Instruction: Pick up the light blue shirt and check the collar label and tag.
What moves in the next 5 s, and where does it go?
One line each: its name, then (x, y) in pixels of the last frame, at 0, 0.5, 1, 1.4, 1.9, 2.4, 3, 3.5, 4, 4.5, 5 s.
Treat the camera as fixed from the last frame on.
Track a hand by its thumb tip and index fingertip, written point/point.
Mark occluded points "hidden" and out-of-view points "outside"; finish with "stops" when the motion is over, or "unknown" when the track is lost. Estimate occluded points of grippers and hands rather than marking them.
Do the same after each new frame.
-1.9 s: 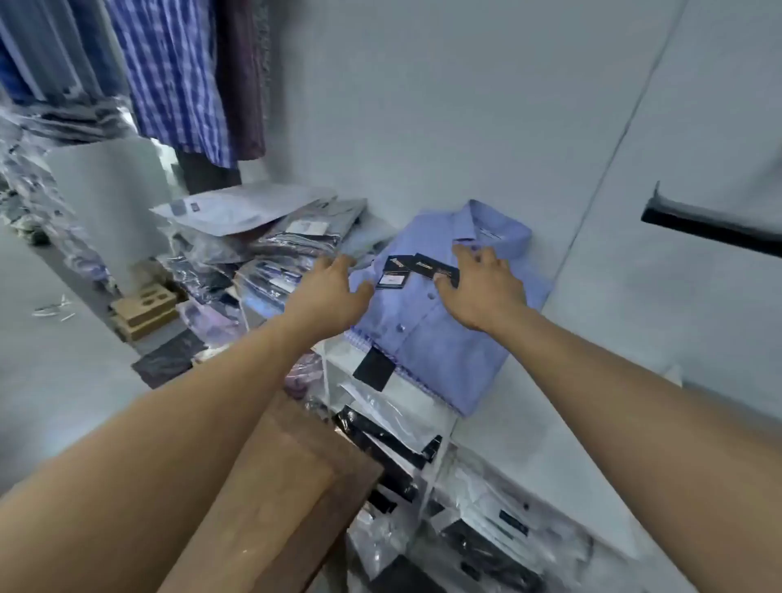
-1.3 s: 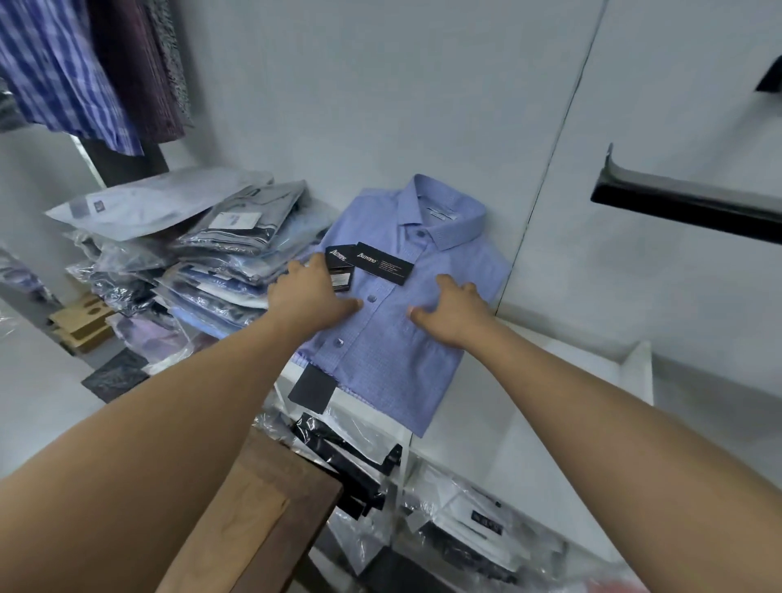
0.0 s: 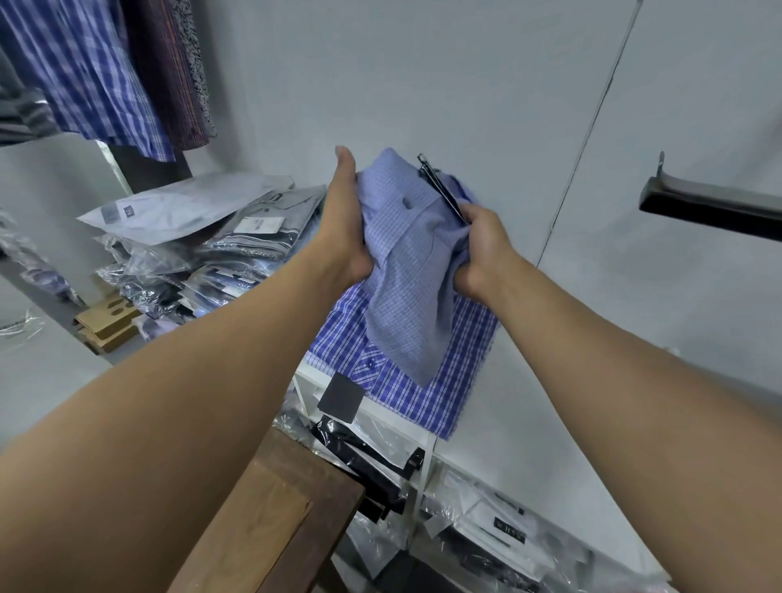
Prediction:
light blue shirt: (409, 263) (299, 289) (78, 457) outside outside outside outside outside outside outside outside
bunch of black hang tags: (442, 190) (316, 190) (93, 386) outside outside outside outside outside outside outside outside
left hand: (348, 153)/(414, 187) (225, 234)/(235, 261) outside outside outside outside outside outside outside outside outside
right hand: (447, 211)/(424, 215) (343, 178)/(345, 188) (50, 301)/(114, 291) outside outside outside outside outside outside outside outside

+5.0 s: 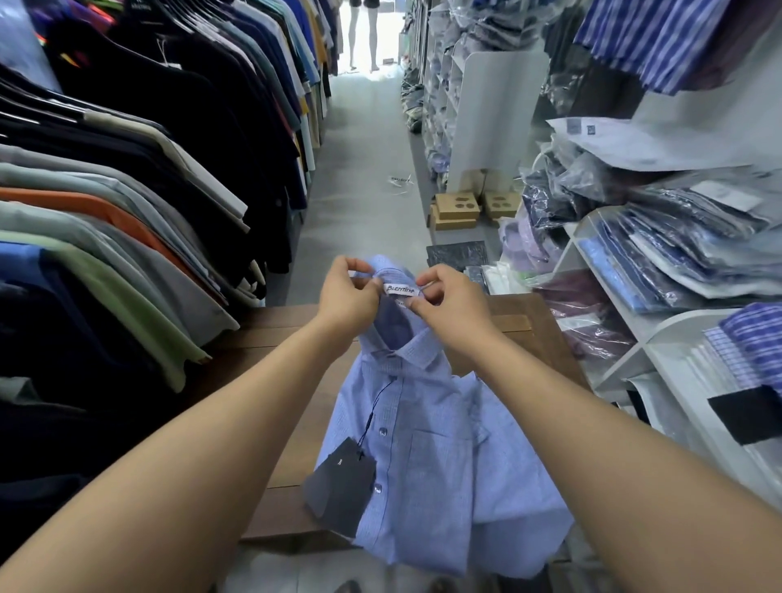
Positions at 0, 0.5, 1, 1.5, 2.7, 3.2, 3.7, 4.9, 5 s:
light blue shirt: (428, 430) (424, 430) (421, 430) (420, 426) (420, 425) (418, 424) (415, 424) (398, 390) (397, 390)
bunch of black hang tags: (340, 487) (335, 485) (333, 485) (332, 484) (332, 482) (331, 483) (331, 482) (322, 444) (320, 446)
left hand: (376, 277)/(369, 273) (365, 276)/(361, 260) (372, 284)/(355, 269) (375, 282)/(357, 262) (366, 283)/(347, 266) (363, 286)/(339, 266) (362, 285)/(330, 265) (348, 247)/(329, 201) (348, 248)/(329, 202)
right hand: (407, 298)/(417, 286) (407, 292)/(407, 287) (402, 290)/(402, 290) (403, 289)/(401, 294) (403, 288)/(410, 274) (403, 286)/(416, 273) (402, 281)/(414, 269) (418, 245)/(436, 219) (414, 251)/(435, 220)

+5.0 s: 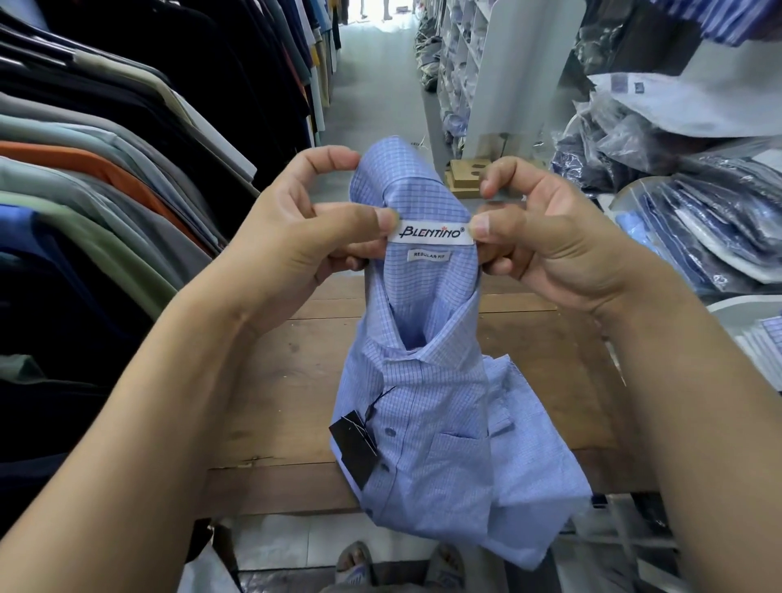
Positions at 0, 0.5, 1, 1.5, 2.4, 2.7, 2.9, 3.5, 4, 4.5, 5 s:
left hand: (391, 220)/(363, 163) (394, 230)/(372, 169) (408, 223)/(381, 156) (401, 207)/(370, 166) (396, 219)/(370, 171) (393, 217)/(365, 168) (394, 216)/(361, 166) (396, 219)/(362, 180) (400, 221)/(370, 185) (398, 215)/(364, 179) (392, 214)/(358, 171)
right hand: (467, 225)/(490, 187) (474, 231)/(497, 195) (481, 234)/(508, 199) (485, 213)/(516, 196) (479, 210)/(515, 197) (473, 210)/(510, 198) (475, 213)/(507, 199) (465, 223)/(497, 206) (464, 225)/(494, 209) (467, 226)/(492, 202) (461, 221)/(486, 200)

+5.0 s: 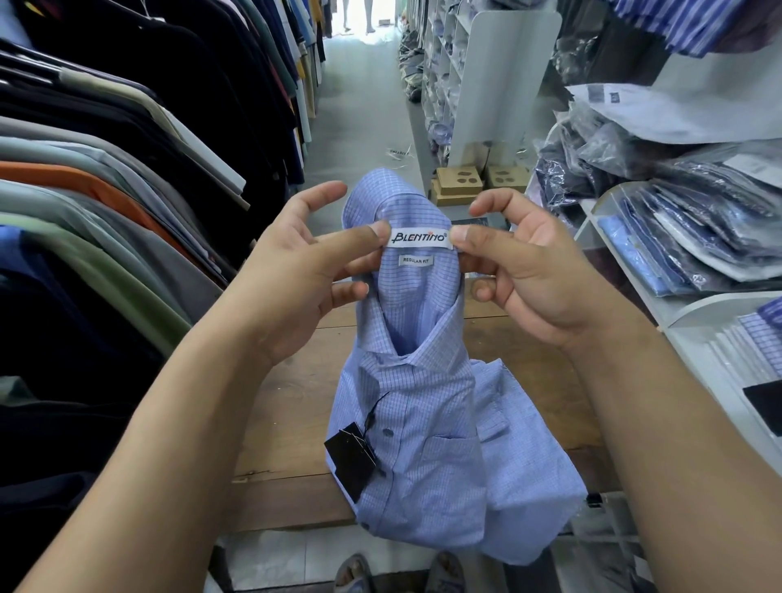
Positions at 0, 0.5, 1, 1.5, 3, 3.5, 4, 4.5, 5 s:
light blue shirt: (431, 391) (428, 396) (424, 401) (424, 397) (431, 392) (431, 386) (433, 378) (430, 372) (431, 372)
bunch of black hang tags: (351, 460) (349, 462) (344, 458) (346, 451) (353, 445) (353, 442) (353, 439) stops
left hand: (385, 225)/(350, 184) (382, 219)/(351, 185) (378, 226)/(352, 198) (407, 222)/(354, 183) (406, 226)/(357, 177) (412, 230)/(381, 169) (410, 225)/(378, 164) (415, 221)/(370, 162) (406, 219)/(368, 162)
right hand: (452, 231)/(475, 209) (422, 265)/(444, 233) (424, 254)/(450, 229) (430, 252)/(442, 232) (459, 234)/(493, 208) (466, 232)/(500, 206) (471, 233)/(498, 211) (468, 230)/(492, 211) (462, 227)/(496, 209)

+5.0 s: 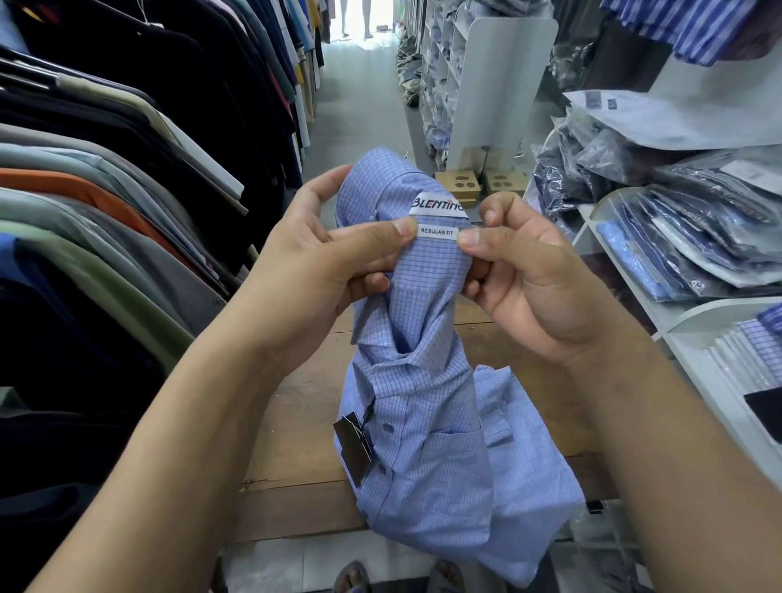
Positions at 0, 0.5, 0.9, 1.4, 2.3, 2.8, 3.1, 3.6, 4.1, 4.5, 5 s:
light blue shirt: (434, 386) (438, 387) (435, 402) (428, 394) (438, 410) (437, 441) stops
bunch of black hang tags: (353, 447) (360, 439) (355, 446) (346, 439) (355, 434) (387, 388) (403, 354) (377, 335) (378, 341) (379, 346) (401, 349)
left hand: (407, 228)/(368, 170) (355, 232)/(328, 222) (397, 271)/(371, 247) (374, 245)/(334, 224) (388, 369)/(374, 383) (396, 318)/(408, 328) (394, 291)/(403, 306) (407, 309)/(423, 313) (368, 318)/(386, 313) (368, 316)/(389, 311) (394, 353)/(391, 320)
right hand: (463, 236)/(497, 218) (463, 216)/(512, 211) (452, 224)/(484, 235) (408, 294)/(428, 287) (445, 272)/(457, 265) (375, 354)/(395, 355) (400, 318)/(400, 326) (399, 288)/(386, 317) (395, 321)/(412, 313) (407, 328)/(405, 308) (425, 311)/(428, 306)

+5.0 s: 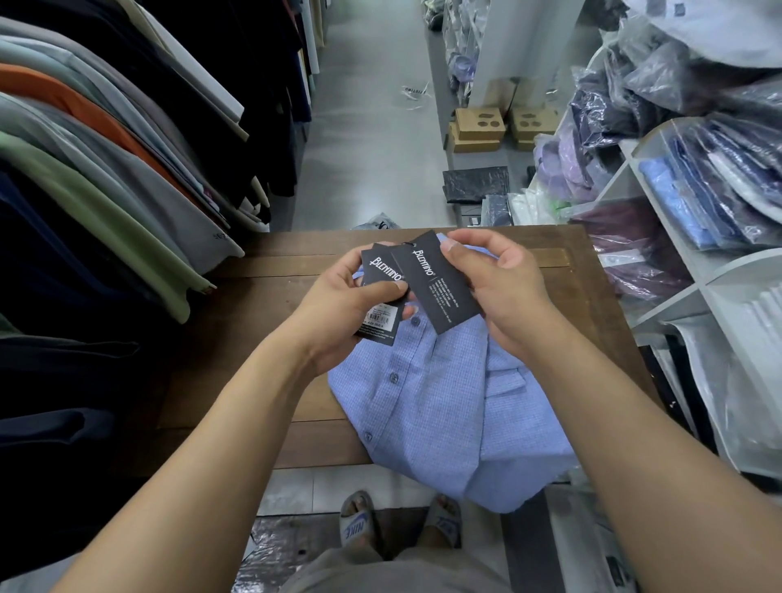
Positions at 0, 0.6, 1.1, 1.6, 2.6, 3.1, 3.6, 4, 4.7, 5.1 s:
bunch of black hang tags: (413, 287) (400, 277) (413, 284) (402, 287) (415, 271) (406, 274) (408, 279) (400, 277) (408, 289) (420, 272)
left hand: (406, 291)/(404, 256) (375, 257)/(395, 243) (399, 282)/(397, 255) (371, 270)/(389, 256) (413, 259)/(406, 240) (370, 247)/(405, 253) (374, 255)/(408, 265) (378, 250)/(396, 253) (382, 267)/(406, 258) (403, 259)/(412, 239)
right hand: (442, 246)/(446, 240) (441, 294)/(427, 245) (435, 273)/(431, 270) (438, 271)/(424, 274) (416, 231)/(415, 247) (445, 256)/(419, 257) (458, 248)/(454, 228) (436, 257)/(430, 251) (404, 281)/(430, 266) (424, 268)/(450, 241)

